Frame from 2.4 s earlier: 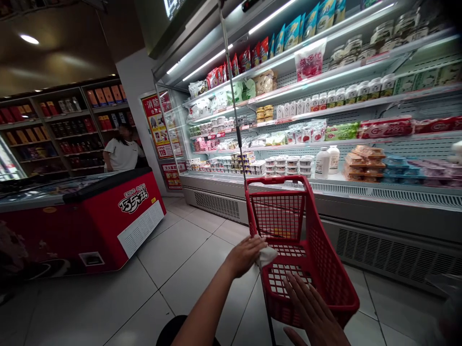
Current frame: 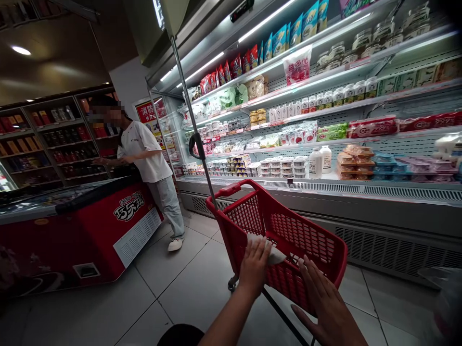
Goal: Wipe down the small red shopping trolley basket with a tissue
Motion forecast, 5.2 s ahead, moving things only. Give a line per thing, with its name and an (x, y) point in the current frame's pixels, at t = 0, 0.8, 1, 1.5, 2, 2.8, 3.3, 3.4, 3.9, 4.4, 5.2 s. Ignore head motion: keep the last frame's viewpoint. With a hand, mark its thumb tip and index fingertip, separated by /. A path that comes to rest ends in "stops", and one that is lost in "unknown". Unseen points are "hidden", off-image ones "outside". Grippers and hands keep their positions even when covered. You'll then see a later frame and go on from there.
small red shopping trolley: (273, 242) (280, 239) (278, 240) (276, 241) (273, 243) (268, 238) (267, 229) (268, 230) (268, 230) (257, 233) (260, 234)
white tissue: (269, 252) (282, 252) (272, 242) (308, 284) (307, 284) (307, 267) (282, 266) (280, 266) (284, 266) (277, 249) (259, 259)
left hand: (263, 257)/(272, 242) (261, 257)/(268, 235) (262, 257)/(268, 235) (264, 249)/(258, 230) (257, 248)/(249, 229) (271, 263)/(260, 236) (274, 261)/(266, 239) (276, 265)/(267, 240) (278, 265)/(268, 239) (280, 281)/(267, 249) (269, 273)/(254, 244)
right hand: (296, 300)/(302, 266) (293, 267)/(283, 247) (281, 254)/(268, 239) (338, 308)/(311, 282) (333, 299)/(308, 283) (330, 276)/(305, 262) (299, 286)/(276, 270) (301, 282)/(279, 269) (304, 281)/(282, 265) (291, 254)/(274, 247) (269, 274)/(254, 263)

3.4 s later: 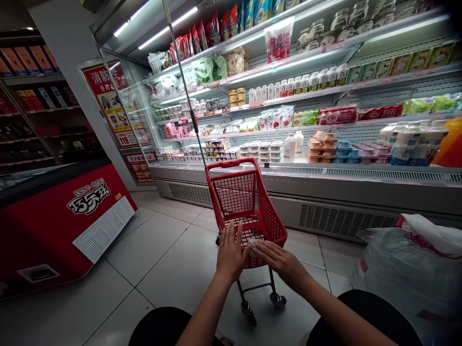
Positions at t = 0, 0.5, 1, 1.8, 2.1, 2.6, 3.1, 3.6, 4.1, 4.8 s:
small red shopping trolley: (243, 213) (243, 213) (234, 217) (236, 218) (239, 221) (241, 219) (241, 218) stops
white tissue: (254, 245) (258, 245) (251, 230) (235, 242) (250, 223) (249, 221) (249, 223) (262, 211) (261, 209) (271, 197)
left hand: (250, 245)/(242, 223) (252, 244)/(244, 222) (253, 259)/(243, 231) (244, 253)/(230, 228) (235, 249)/(229, 228) (233, 251)/(229, 229) (245, 249)/(239, 226) (246, 254)/(240, 227) stops
right hand: (272, 257)/(253, 249) (274, 256)/(256, 245) (264, 233)/(249, 229) (244, 254)/(229, 246) (265, 231)/(249, 221) (262, 230)/(247, 221) (262, 236)/(247, 224) (275, 218)/(259, 210) (272, 218)/(258, 209) (283, 204)/(269, 196)

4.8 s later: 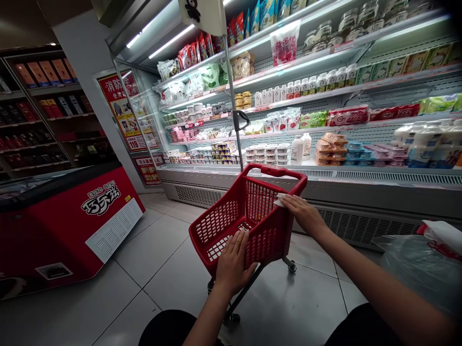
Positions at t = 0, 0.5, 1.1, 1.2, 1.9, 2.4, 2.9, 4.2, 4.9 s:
small red shopping trolley: (245, 221) (247, 225) (248, 224) (249, 224) (254, 219) (255, 216) (251, 219) (254, 215) (256, 217)
white tissue: (280, 200) (270, 215) (270, 218) (275, 210) (267, 219) (248, 251) (269, 245) (273, 252) (287, 243)
left hand: (257, 261)/(249, 232) (262, 265)/(254, 235) (268, 268)/(262, 236) (270, 267)/(263, 235) (243, 263)/(241, 236) (250, 257)/(249, 234) (264, 268)/(264, 242) (262, 255)/(262, 231) (278, 261)/(274, 231)
right hand: (292, 208)/(278, 199) (285, 222)/(269, 214) (284, 224)/(269, 218) (290, 216)/(275, 209) (279, 228)/(265, 218) (261, 258)/(245, 251) (288, 261)/(268, 247) (275, 265)/(264, 246) (295, 259)/(284, 241)

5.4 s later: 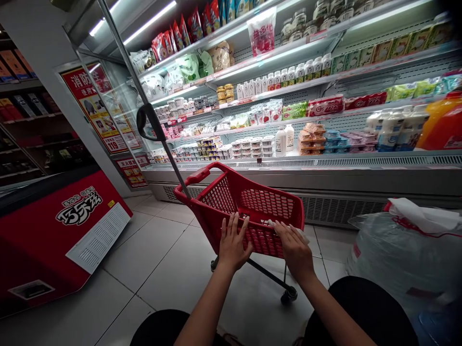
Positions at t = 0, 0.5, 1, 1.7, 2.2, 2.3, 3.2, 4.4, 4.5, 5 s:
small red shopping trolley: (243, 216) (250, 218) (250, 219) (252, 219) (254, 220) (255, 220) (253, 218) (248, 218) (246, 218) (245, 216)
white tissue: (292, 232) (300, 226) (270, 221) (258, 219) (269, 219) (260, 217) (271, 219) (245, 221) (252, 224) (274, 233)
left hand: (252, 242)/(250, 218) (238, 235)/(241, 213) (236, 235)/(240, 212) (237, 234)/(237, 209) (224, 231)/(231, 209) (225, 231)/(230, 207) (221, 226)/(230, 208) (230, 237)/(235, 213) (229, 236)/(233, 212) (247, 235)/(242, 215)
right hand: (286, 239)/(274, 222) (296, 235)/(284, 219) (267, 233)/(252, 216) (249, 230)/(240, 212) (261, 231)/(257, 213) (251, 230)/(246, 212) (272, 233)/(258, 215) (261, 235)/(243, 220) (272, 240)/(254, 224) (295, 257)/(276, 237)

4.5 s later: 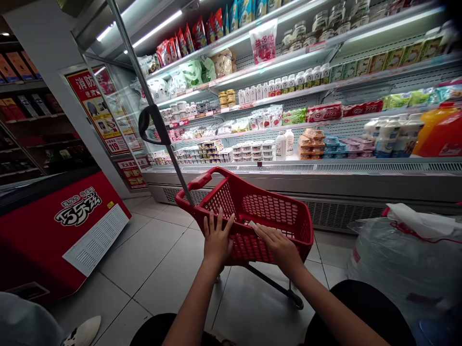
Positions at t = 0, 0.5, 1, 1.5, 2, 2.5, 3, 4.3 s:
small red shopping trolley: (247, 220) (246, 218) (240, 219) (236, 217) (234, 215) (229, 216) (229, 216) (224, 218)
white tissue: (253, 226) (275, 235) (265, 246) (279, 235) (270, 236) (263, 238) (258, 243) (238, 226)
left hand: (230, 238)/(234, 214) (248, 237)/(244, 217) (253, 234)/(235, 218) (249, 236)/(241, 218) (243, 233)/(237, 219) (250, 251)/(244, 228) (255, 255)/(251, 231) (237, 249)/(226, 228)
right hand: (273, 242)/(255, 226) (296, 259)/(277, 239) (288, 268)/(267, 250) (303, 244)/(283, 234) (290, 251)/(272, 235) (284, 246)/(264, 238) (278, 251)/(262, 243) (250, 230)/(236, 226)

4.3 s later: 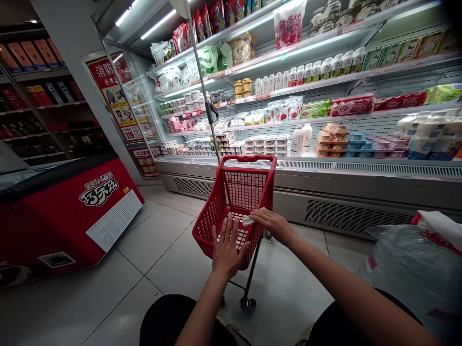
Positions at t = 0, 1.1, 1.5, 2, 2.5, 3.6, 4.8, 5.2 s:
small red shopping trolley: (235, 210) (254, 210) (258, 211) (259, 212) (254, 214) (255, 215) stops
white tissue: (249, 219) (270, 209) (256, 221) (276, 209) (289, 198) (280, 205) (277, 214) (298, 197)
left hand: (247, 241)/(238, 219) (234, 243)/(236, 220) (249, 235)/(246, 214) (251, 241)/(250, 218) (256, 242)/(255, 219) (261, 245)/(258, 219) (276, 250)/(267, 220) (274, 247)/(267, 218)
right hand: (262, 223)/(247, 218) (278, 223)/(264, 209) (268, 234)/(253, 221) (286, 221)/(271, 208) (304, 210)/(285, 199) (295, 216)/(277, 206) (287, 227)/(273, 214) (307, 211)/(291, 198)

